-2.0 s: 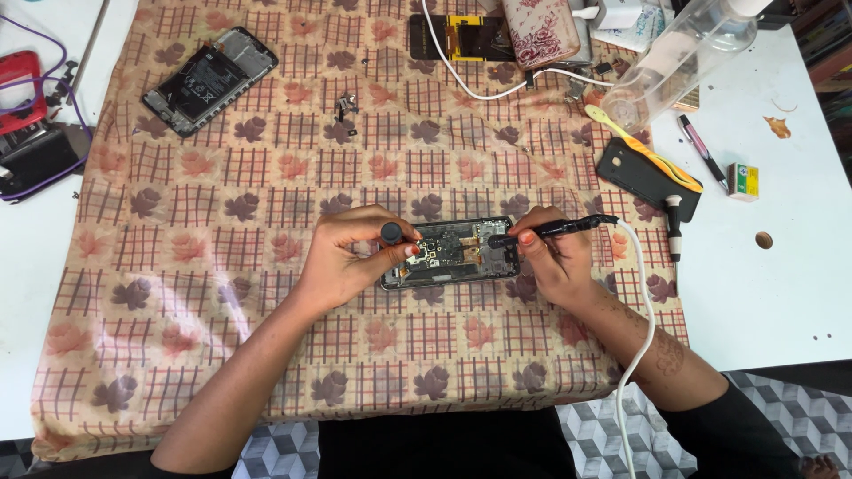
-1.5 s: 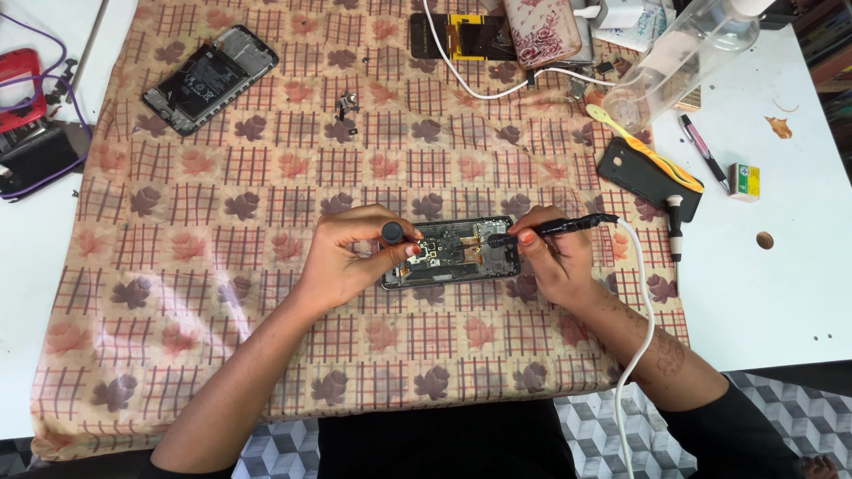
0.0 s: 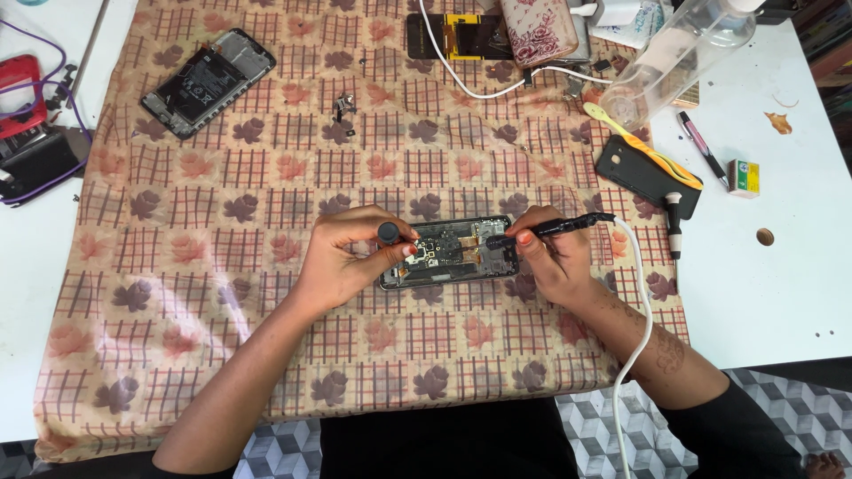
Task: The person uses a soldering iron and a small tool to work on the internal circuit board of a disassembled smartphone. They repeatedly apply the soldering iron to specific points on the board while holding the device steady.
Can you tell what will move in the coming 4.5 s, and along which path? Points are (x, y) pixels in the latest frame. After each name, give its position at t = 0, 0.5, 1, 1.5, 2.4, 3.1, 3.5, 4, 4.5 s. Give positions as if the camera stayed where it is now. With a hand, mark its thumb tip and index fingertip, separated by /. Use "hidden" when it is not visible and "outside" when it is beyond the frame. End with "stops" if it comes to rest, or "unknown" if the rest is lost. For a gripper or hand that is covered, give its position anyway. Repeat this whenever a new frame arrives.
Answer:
small screwdriver with round black cap: (394, 236) (394, 236) (396, 237) (396, 238) (398, 239) (398, 238) (398, 238) (397, 238) (393, 267)
left hand: (408, 250)/(410, 244) (407, 250)/(411, 244) (408, 250)/(412, 243) (411, 252)/(413, 245) (412, 254)/(414, 246) (411, 251)/(413, 245) (411, 252)/(413, 245) (411, 252)/(413, 246) (413, 276)/(401, 271)

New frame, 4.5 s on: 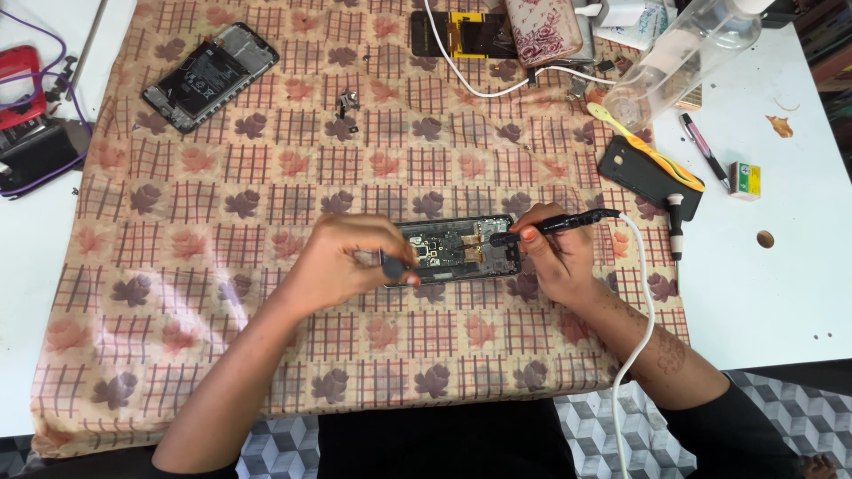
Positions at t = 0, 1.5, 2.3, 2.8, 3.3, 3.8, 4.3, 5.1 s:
small screwdriver with round black cap: (395, 265) (410, 285) (393, 247) (398, 251) (395, 252) (401, 269) (404, 298) (397, 288)
left hand: (415, 274)/(404, 269) (407, 269)/(414, 282) (397, 251)/(403, 242) (411, 259)/(407, 252) (411, 262)/(406, 252) (416, 266)/(410, 264) (413, 287)/(393, 289) (416, 286)/(390, 280)

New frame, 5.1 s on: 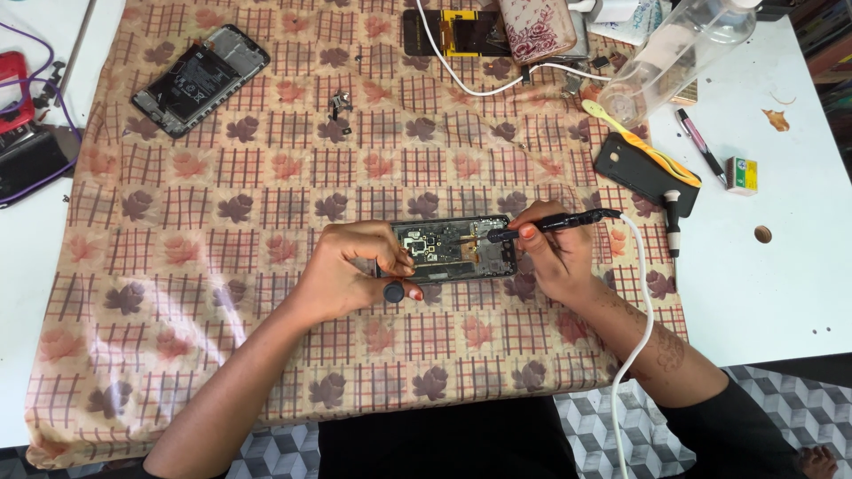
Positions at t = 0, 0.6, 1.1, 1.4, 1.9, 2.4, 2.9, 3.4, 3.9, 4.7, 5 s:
small screwdriver with round black cap: (394, 290) (396, 257) (395, 241) (396, 235) (387, 231) (386, 227) stops
left hand: (413, 287)/(387, 281) (401, 264)/(406, 253) (401, 252)/(410, 242) (405, 248)/(414, 234) (402, 245)/(409, 232) (402, 243)/(408, 230) (398, 239)/(405, 225) stops

